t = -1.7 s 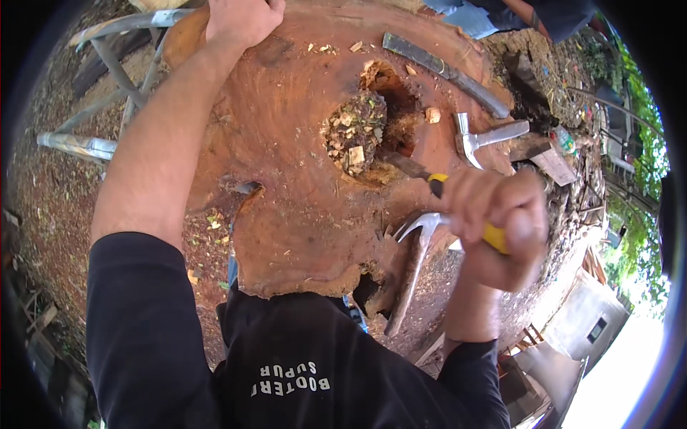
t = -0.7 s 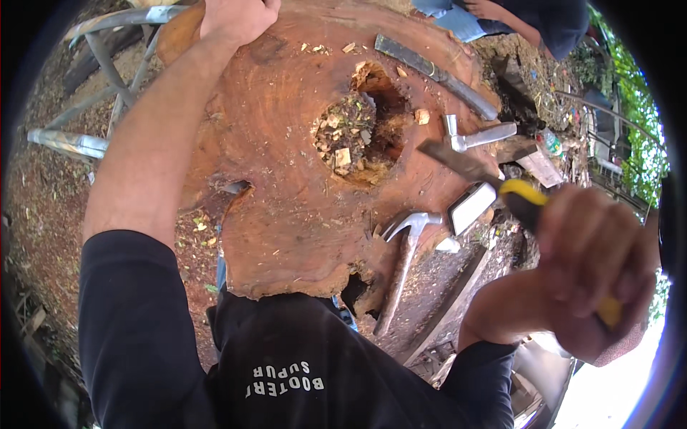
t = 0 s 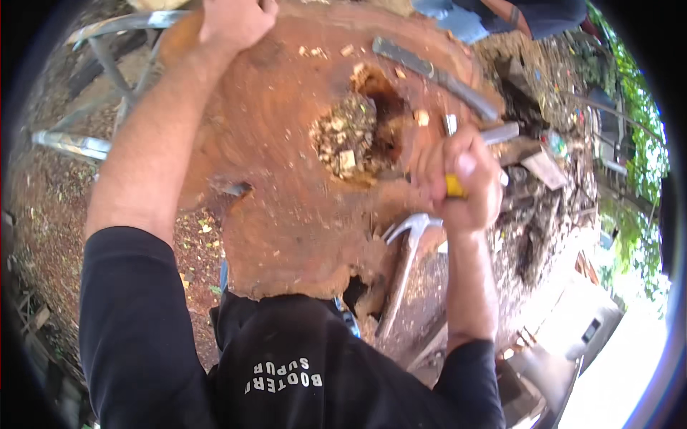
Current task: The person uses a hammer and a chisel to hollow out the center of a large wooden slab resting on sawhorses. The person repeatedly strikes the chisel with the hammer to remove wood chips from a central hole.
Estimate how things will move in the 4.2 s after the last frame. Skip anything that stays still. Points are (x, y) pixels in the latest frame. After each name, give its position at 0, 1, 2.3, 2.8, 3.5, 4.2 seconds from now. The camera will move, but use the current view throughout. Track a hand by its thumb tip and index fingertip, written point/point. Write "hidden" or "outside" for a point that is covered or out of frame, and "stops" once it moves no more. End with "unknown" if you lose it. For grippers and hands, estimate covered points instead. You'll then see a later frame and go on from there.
chisel with yellow and black handle: (449, 184) (373, 22) (429, 139) (444, 152) (444, 145) (447, 157)
claw hammer with brown wooden handle: (404, 266) (404, 252) (530, 240) (485, 242) (576, 305) (473, 244)
left hand: outside (391, 7)/outside (445, 172)/(439, 130) (456, 178)/(453, 139) (450, 178)/(454, 130) (450, 185)/(451, 144)
right hand: (466, 149)/(450, 162) (392, 275)/(409, 268) (494, 284)/(517, 257) (470, 272)/(490, 258) (537, 316)/(545, 288) (454, 260)/(469, 255)

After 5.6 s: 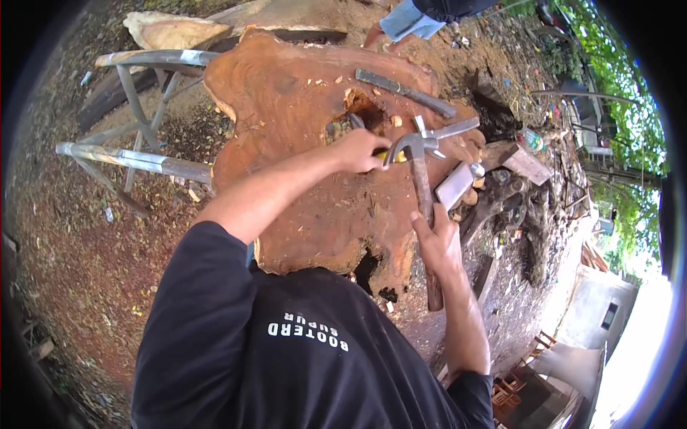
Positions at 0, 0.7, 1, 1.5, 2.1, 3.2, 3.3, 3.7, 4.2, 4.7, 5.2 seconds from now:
chisel with yellow and black handle: (382, 157) (395, 123) (395, 122) (394, 124) (395, 126) (384, 138) (382, 136) (384, 137) (359, 133) (359, 171) (363, 118)
claw hammer with brown wooden handle: (424, 202) (462, 215) (483, 193) (478, 171) (465, 173) (428, 181) (443, 175) (426, 197) (426, 244) (412, 249) (403, 240)
left hand: (385, 169)/(389, 149) (403, 137)/(399, 115) (401, 136)/(395, 112) (400, 137)/(395, 114) (402, 142)/(400, 116) (394, 151)/(386, 131) (390, 149)/(383, 127) (397, 147)/(388, 131) (372, 140)/(367, 133) (371, 171)/(371, 157) (382, 122)/(374, 114)
right hand: (419, 209)/(427, 211) (452, 219)/(448, 225) (469, 209)/(469, 202) (455, 182)/(460, 188) (434, 185)/(446, 183) (416, 190)/(431, 196) (425, 182)/(438, 189) (416, 197)/(421, 203) (419, 241)/(415, 248) (405, 252)/(403, 260) (395, 246)/(397, 252)

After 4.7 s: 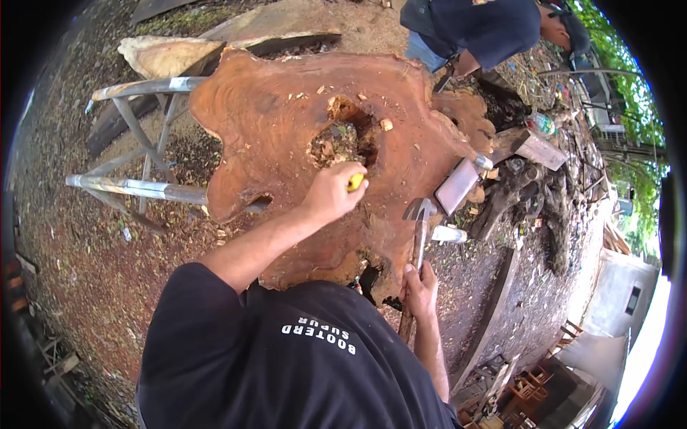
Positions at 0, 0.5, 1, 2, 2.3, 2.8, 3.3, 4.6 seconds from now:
chisel with yellow and black handle: (354, 181) (347, 128) (374, 106) (407, 108) (408, 111) (407, 108) (404, 113) (395, 117)
claw hammer with brown wooden handle: (416, 257) (407, 248) (403, 251) (509, 202) (454, 174) (453, 172) (456, 170) (446, 168)
left hand: (366, 180)/(365, 166) (366, 131)/(359, 123) (399, 112)/(382, 97) (419, 132)/(413, 95) (419, 136)/(409, 102) (418, 134)/(403, 106) (415, 133)/(400, 104) (404, 132)/(396, 101)
right hand: (408, 260)/(408, 268) (399, 254)/(402, 261) (394, 258)/(399, 263) (481, 221)/(489, 213) (443, 188)/(459, 190) (443, 183)/(458, 186) (443, 182)/(459, 189) (430, 183)/(448, 184)

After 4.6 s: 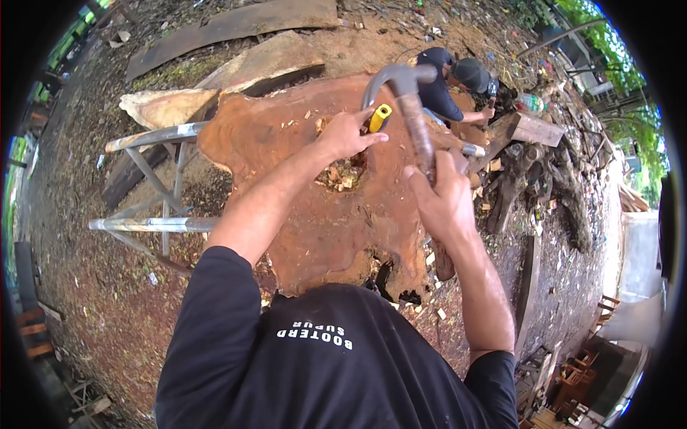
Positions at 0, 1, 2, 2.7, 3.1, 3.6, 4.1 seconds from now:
chisel with yellow and black handle: (377, 122) (374, 123) (361, 129) (358, 116) (370, 99) (381, 97) (388, 103)
claw hammer with brown wooden handle: (423, 150) (410, 148) (396, 157) (435, 180) (438, 192) (442, 191) (431, 147)
left hand: (387, 133)/(376, 108) (384, 137)/(371, 112) (375, 140)/(364, 126) (371, 126)/(354, 107) (387, 112)/(367, 86) (398, 110)/(381, 78) (403, 118)/(391, 94)
right hand: (411, 166)/(431, 165) (397, 167)/(417, 172) (392, 172)/(412, 173) (423, 187)/(430, 196) (427, 197)/(430, 202) (431, 196)/(434, 203) (423, 152)/(441, 143)

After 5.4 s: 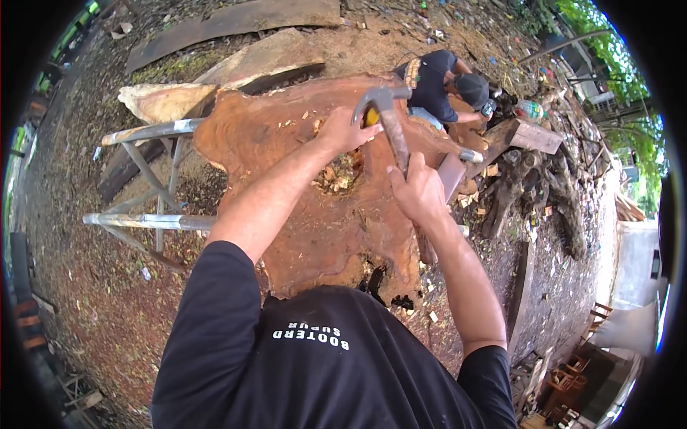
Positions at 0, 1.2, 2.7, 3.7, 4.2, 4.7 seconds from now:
chisel with yellow and black handle: (370, 119) (347, 109) (369, 89) (370, 102) stops
claw hammer with brown wooden handle: (400, 156) (411, 176) (432, 105) (402, 137) (409, 130) (411, 121)
left hand: (382, 128)/(372, 104) (362, 118)/(344, 102) (387, 97)/(368, 75) (384, 110)/(368, 93) (385, 110)/(366, 96) (381, 113)/(362, 104)
right hand: (390, 161)/(411, 163) (397, 180)/(410, 189) (410, 113)/(428, 121) (394, 144)/(414, 137) (398, 136)/(415, 134) (402, 126)/(420, 127)

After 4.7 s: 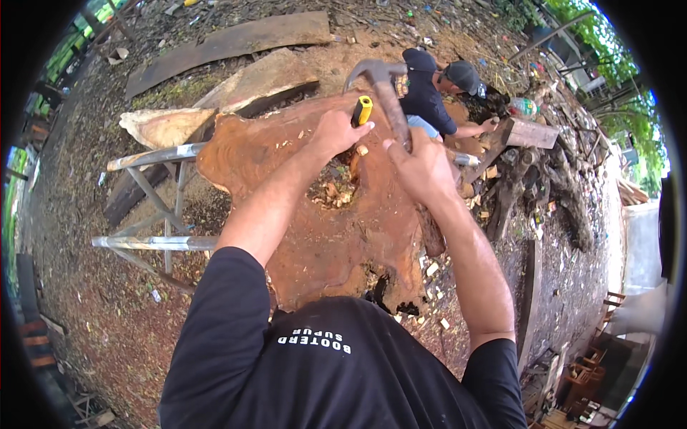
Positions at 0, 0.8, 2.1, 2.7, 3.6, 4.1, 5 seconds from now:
chisel with yellow and black handle: (361, 114) (361, 116) (353, 119) (361, 121) (336, 180) (336, 105) (345, 102)
claw hammer with brown wooden handle: (400, 131) (391, 143) (426, 86) (391, 138) (401, 192) (410, 215) (415, 202)
left hand: (373, 125)/(355, 118) (374, 126)/(357, 117) (365, 129)/(355, 116) (369, 129)/(358, 117) (344, 184)/(336, 170) (353, 108)/(333, 106) (362, 109)/(343, 101)
right hand: (392, 137)/(410, 136) (394, 135)/(413, 138) (398, 107)/(422, 117) (382, 143)/(403, 145) (391, 192)/(400, 202) (399, 215)/(404, 224) (405, 205)/(408, 214)

